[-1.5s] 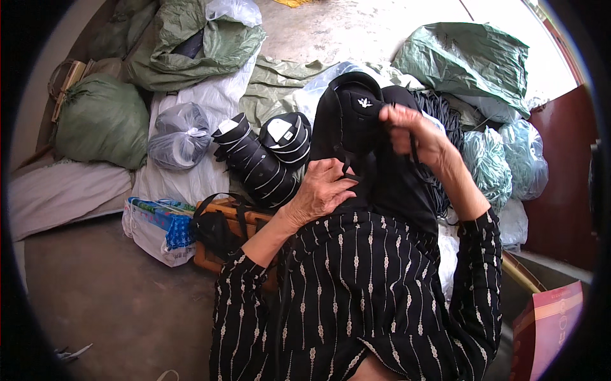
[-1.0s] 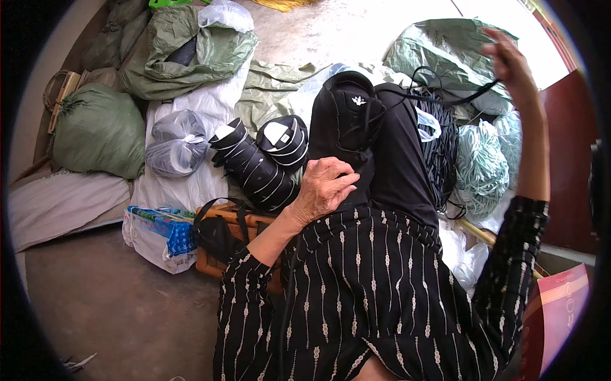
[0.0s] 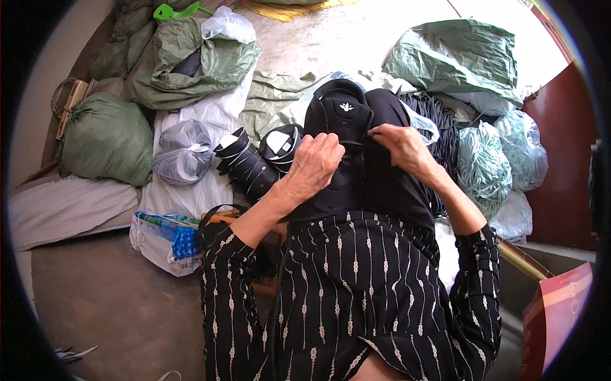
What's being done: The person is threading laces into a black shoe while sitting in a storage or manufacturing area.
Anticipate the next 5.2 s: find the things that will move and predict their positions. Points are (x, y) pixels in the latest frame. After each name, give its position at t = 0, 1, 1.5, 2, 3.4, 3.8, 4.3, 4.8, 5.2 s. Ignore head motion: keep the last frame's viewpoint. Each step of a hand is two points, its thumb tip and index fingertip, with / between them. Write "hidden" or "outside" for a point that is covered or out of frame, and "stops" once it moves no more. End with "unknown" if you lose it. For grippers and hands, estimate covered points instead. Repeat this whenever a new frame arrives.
black shoelace: (355, 143) (365, 120) (413, 84) (384, 64) (320, 113) (349, 144) (351, 153) (354, 145) (352, 144)
left hand: (335, 158)/(335, 155) (354, 160)/(351, 139) (352, 166)/(332, 127) (329, 146)/(334, 127) (258, 79)/(272, 66) (200, 105)/(201, 104) (152, 163)/(155, 158) (339, 133)/(337, 131) (330, 134)/(327, 133)
right hand: (380, 136)/(374, 131) (365, 79)/(354, 80) (482, 15)/(458, 5) outside unknown

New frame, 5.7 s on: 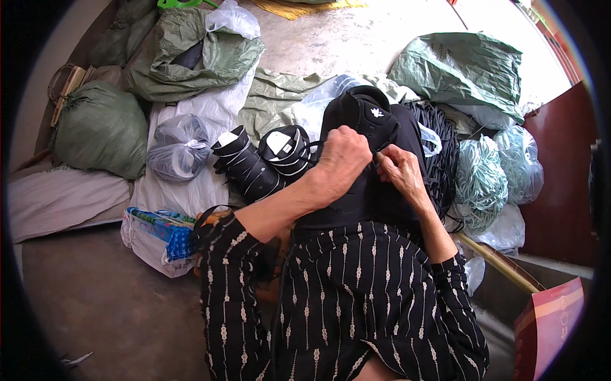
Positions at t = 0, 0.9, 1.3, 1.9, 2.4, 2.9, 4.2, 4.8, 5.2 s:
black shoe upper with white logo: (367, 138) (362, 162) (359, 156) (358, 143) (353, 143) (339, 129) (344, 146) (356, 154) (357, 152)
black shoelace: (373, 157) (374, 165) (368, 161) (430, 135) (375, 149) hidden (400, 155) (378, 152) (393, 130)
left hand: (351, 150)/(350, 147) (353, 156)/(353, 153) (346, 152)/(348, 150) (359, 157)/(369, 154) (359, 160)/(364, 154) (364, 157)/(358, 155) (332, 131)/(324, 133) (363, 131)/(362, 135) (361, 155)/(368, 133)
right hand: (381, 155)/(380, 160) (383, 164)/(389, 156) (374, 159)/(381, 155) (528, 105)/(521, 104) (388, 156)/(389, 143) (381, 94)/(362, 109) (487, 156)/(489, 150) (419, 150)/(411, 137) (433, 122)/(425, 121)

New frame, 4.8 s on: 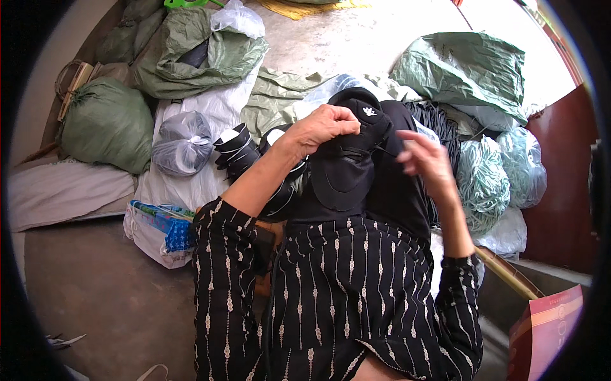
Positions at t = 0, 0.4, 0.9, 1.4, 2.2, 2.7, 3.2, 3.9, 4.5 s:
black shoe upper with white logo: (351, 150) (352, 149) (353, 146) (354, 150) (354, 146) (344, 133) (343, 146) (340, 145) (347, 147)
black shoelace: (374, 150) (389, 128) (444, 132) (426, 133) (438, 145) (434, 124) (355, 138) (349, 147) (353, 143)
left hand: (358, 128)/(357, 132) (356, 152)/(363, 130) (348, 163)/(355, 126) (338, 148)/(344, 145) (338, 159)/(350, 148) (373, 159)/(383, 138) (204, 61)/(211, 57) (137, 138)/(138, 134) (332, 140)/(327, 138)
right hand: (416, 148)/(408, 135) (431, 120)/(422, 118) (588, 140)/(585, 133) (576, 119)/(571, 104) (578, 158)/(576, 153) unknown

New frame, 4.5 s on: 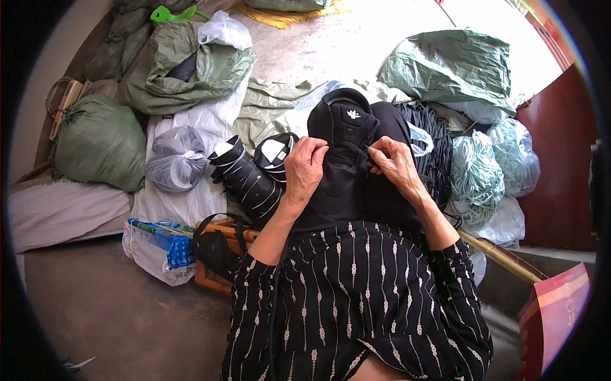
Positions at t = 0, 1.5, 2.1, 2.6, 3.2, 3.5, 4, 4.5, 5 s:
black shoelace: (347, 149) (352, 151) (362, 148) (353, 151) (358, 155) (375, 155) (387, 143) (371, 144) (376, 137)
left hand: (326, 147)/(322, 145) (327, 135)/(325, 135) (337, 141)/(338, 137) (340, 133)/(341, 132) (349, 150)/(342, 140) (353, 150)/(351, 134) (355, 151)/(353, 145) (361, 155)/(358, 147) (325, 134)/(323, 131)
right hand: (371, 150)/(371, 153) (375, 146)/(376, 150) (375, 148)/(377, 143) (380, 156)/(382, 144) (372, 144)/(375, 144) (517, 47)/(504, 46) (473, 123)/(468, 125) (379, 105)/(370, 108) (425, 134)/(422, 129)

